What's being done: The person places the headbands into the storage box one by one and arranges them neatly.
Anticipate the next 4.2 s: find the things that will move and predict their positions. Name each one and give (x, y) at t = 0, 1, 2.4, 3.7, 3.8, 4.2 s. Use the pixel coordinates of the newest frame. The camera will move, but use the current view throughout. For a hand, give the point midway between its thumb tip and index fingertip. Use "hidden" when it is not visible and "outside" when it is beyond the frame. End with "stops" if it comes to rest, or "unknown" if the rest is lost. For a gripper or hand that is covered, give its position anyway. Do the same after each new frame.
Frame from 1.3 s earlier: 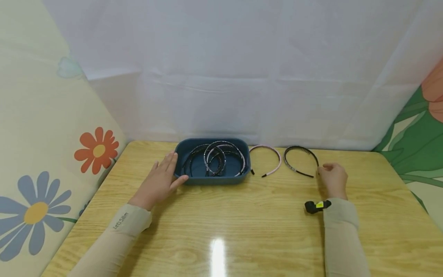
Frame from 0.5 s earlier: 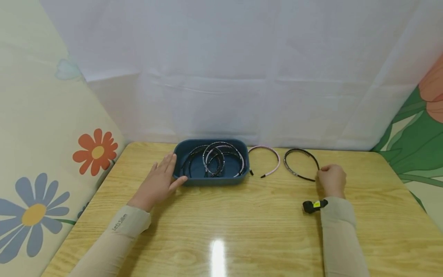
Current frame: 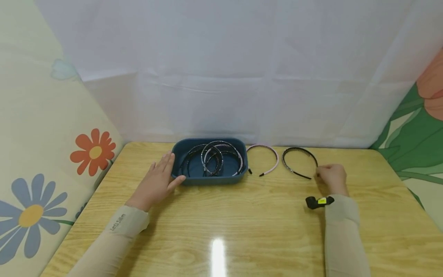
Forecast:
black toothed headband: (300, 162) (297, 160) (289, 142) (260, 135) (259, 135) (245, 137)
right hand: (301, 169) (297, 165) (290, 155) (261, 151) (258, 151) (245, 152)

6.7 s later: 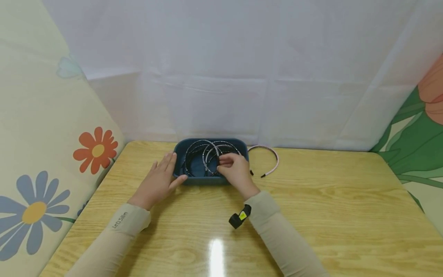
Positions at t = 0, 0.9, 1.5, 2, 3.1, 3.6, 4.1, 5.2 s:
right hand: (204, 162) (216, 156) (247, 144) (265, 147) (263, 165) (265, 166) (264, 163) (269, 155)

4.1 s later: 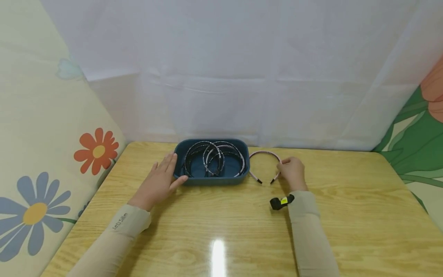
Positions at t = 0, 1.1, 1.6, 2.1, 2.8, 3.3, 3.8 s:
pink headband with black tips: (265, 165) (268, 159) (269, 148) (258, 144) (238, 144) (229, 148) (223, 152)
right hand: (265, 163) (270, 155) (272, 148) (262, 145) (244, 147) (233, 151) (226, 155)

